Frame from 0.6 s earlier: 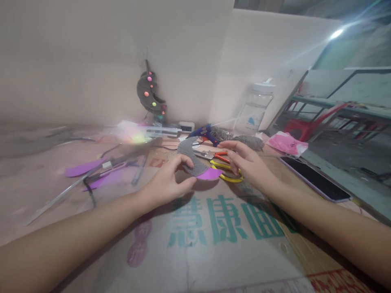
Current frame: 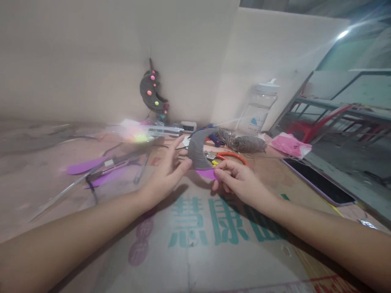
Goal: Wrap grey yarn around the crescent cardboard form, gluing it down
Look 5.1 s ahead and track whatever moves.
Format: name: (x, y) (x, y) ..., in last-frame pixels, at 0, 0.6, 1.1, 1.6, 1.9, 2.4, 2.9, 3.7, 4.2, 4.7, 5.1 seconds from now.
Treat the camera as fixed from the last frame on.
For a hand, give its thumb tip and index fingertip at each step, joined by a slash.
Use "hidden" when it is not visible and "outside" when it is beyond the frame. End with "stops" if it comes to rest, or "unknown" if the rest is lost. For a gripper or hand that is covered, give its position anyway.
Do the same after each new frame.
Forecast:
purple crescent wrapped in grey yarn: (195, 151) (193, 159) (196, 162) (197, 165) (197, 166) (200, 164) (205, 160) stops
left hand: (191, 163)/(187, 140) (194, 175)/(197, 153) (196, 179)/(201, 156) (198, 181)/(203, 159) (198, 181)/(202, 160) (200, 183)/(203, 157) (194, 168)/(197, 162) (195, 173)/(201, 163) (195, 172)/(202, 164) stops
right hand: (213, 170)/(216, 177) (215, 168)/(218, 167) (209, 179)/(207, 173) (208, 175)/(213, 179) (214, 172)/(208, 169) (205, 163)/(211, 172) (211, 159)/(216, 167) (208, 162)/(215, 172) stops

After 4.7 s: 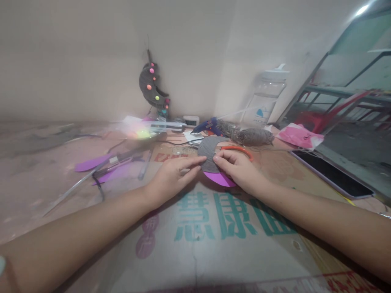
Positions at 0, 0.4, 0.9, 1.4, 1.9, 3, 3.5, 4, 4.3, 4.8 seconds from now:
left hand: (199, 169)/(206, 160) (196, 168)/(207, 159) (203, 164)/(201, 155) (203, 166)/(193, 175) (202, 164)/(193, 174) (199, 161)/(192, 171) (206, 172)/(201, 143) (203, 168)/(207, 160) (200, 165)/(207, 159) (199, 171)/(208, 159)
right hand: (212, 157)/(216, 167) (212, 156)/(218, 166) (211, 158)/(215, 167) (203, 176)/(208, 174) (207, 166)/(217, 174) (203, 177)/(209, 175) (207, 169)/(216, 176) (209, 167)/(219, 177) (209, 165)/(218, 175) (210, 163)/(221, 174)

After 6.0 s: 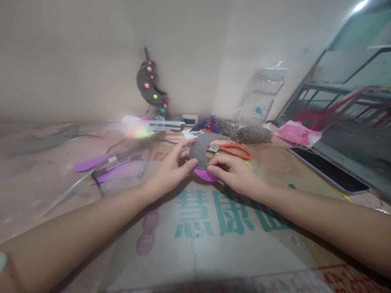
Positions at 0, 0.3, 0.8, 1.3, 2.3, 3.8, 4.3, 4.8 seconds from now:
purple crescent wrapped in grey yarn: (198, 152) (194, 149) (185, 139) (172, 157) (190, 147) (179, 140) (181, 141) (184, 142)
blue hot glue gun: (206, 124) (206, 124) (206, 124) (206, 124) (206, 124) (206, 124) (206, 122) (217, 111)
left hand: (199, 160)/(196, 142) (199, 156)/(199, 141) (190, 149)/(188, 140) (200, 160)/(199, 158) (193, 151)/(190, 166) (181, 146)/(180, 158) (182, 146)/(179, 159) (185, 145)/(182, 156)
right hand: (208, 167)/(211, 174) (214, 156)/(208, 162) (209, 168)/(215, 167) (209, 178)/(212, 179) (206, 166)/(205, 173) (240, 139)/(236, 135) (205, 131)/(207, 130) (215, 123)/(210, 126)

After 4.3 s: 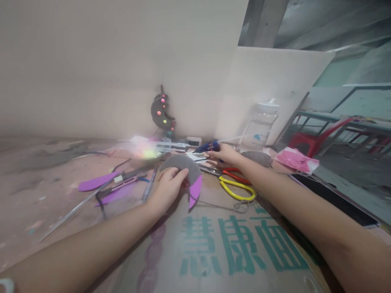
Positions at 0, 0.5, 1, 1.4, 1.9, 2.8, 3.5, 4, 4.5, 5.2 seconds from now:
blue hot glue gun: (210, 146) (220, 138) (232, 179) (229, 191) (227, 191) (227, 190) (230, 187) (231, 184) (233, 181) (234, 178)
right hand: (208, 154)/(210, 153) (218, 148)/(214, 150) (228, 185)/(231, 187) (224, 196)/(231, 195) (222, 198)/(228, 195) (222, 197)/(231, 196) (224, 192)/(231, 191) (225, 189)/(227, 185) (224, 185)/(228, 183) (226, 181)/(231, 179)

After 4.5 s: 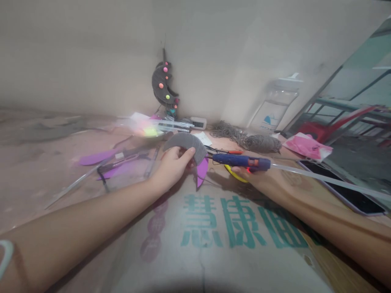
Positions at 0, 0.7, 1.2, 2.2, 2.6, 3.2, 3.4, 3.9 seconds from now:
blue hot glue gun: (241, 161) (242, 159) (253, 135) (217, 130) stops
right hand: (230, 166)/(233, 165) (232, 162)/(237, 161) (247, 137)/(243, 157) (220, 139)/(225, 137) (223, 161)/(222, 162) (227, 165)/(226, 171) (226, 165)/(225, 169) (217, 179)/(226, 176)

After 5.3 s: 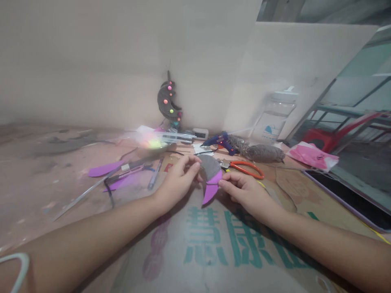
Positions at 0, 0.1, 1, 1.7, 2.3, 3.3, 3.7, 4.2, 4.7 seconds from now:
purple crescent wrapped in grey yarn: (208, 164) (209, 163) (207, 163) (210, 161) (212, 164) (218, 165) stops
left hand: (202, 164)/(201, 166) (203, 165)/(199, 167) (206, 173)/(210, 175) (212, 188)/(213, 175) (214, 192)/(214, 179) (208, 196)/(217, 182) (209, 193)/(217, 178) (203, 171)/(203, 161) (204, 170)/(206, 168)
right hand: (216, 182)/(218, 189) (216, 182)/(218, 189) (225, 179)/(223, 182) (228, 174)/(225, 177) (227, 173)/(225, 177) (224, 174)/(229, 186) (225, 175)/(229, 186) (228, 171)/(228, 181) (228, 172)/(228, 182)

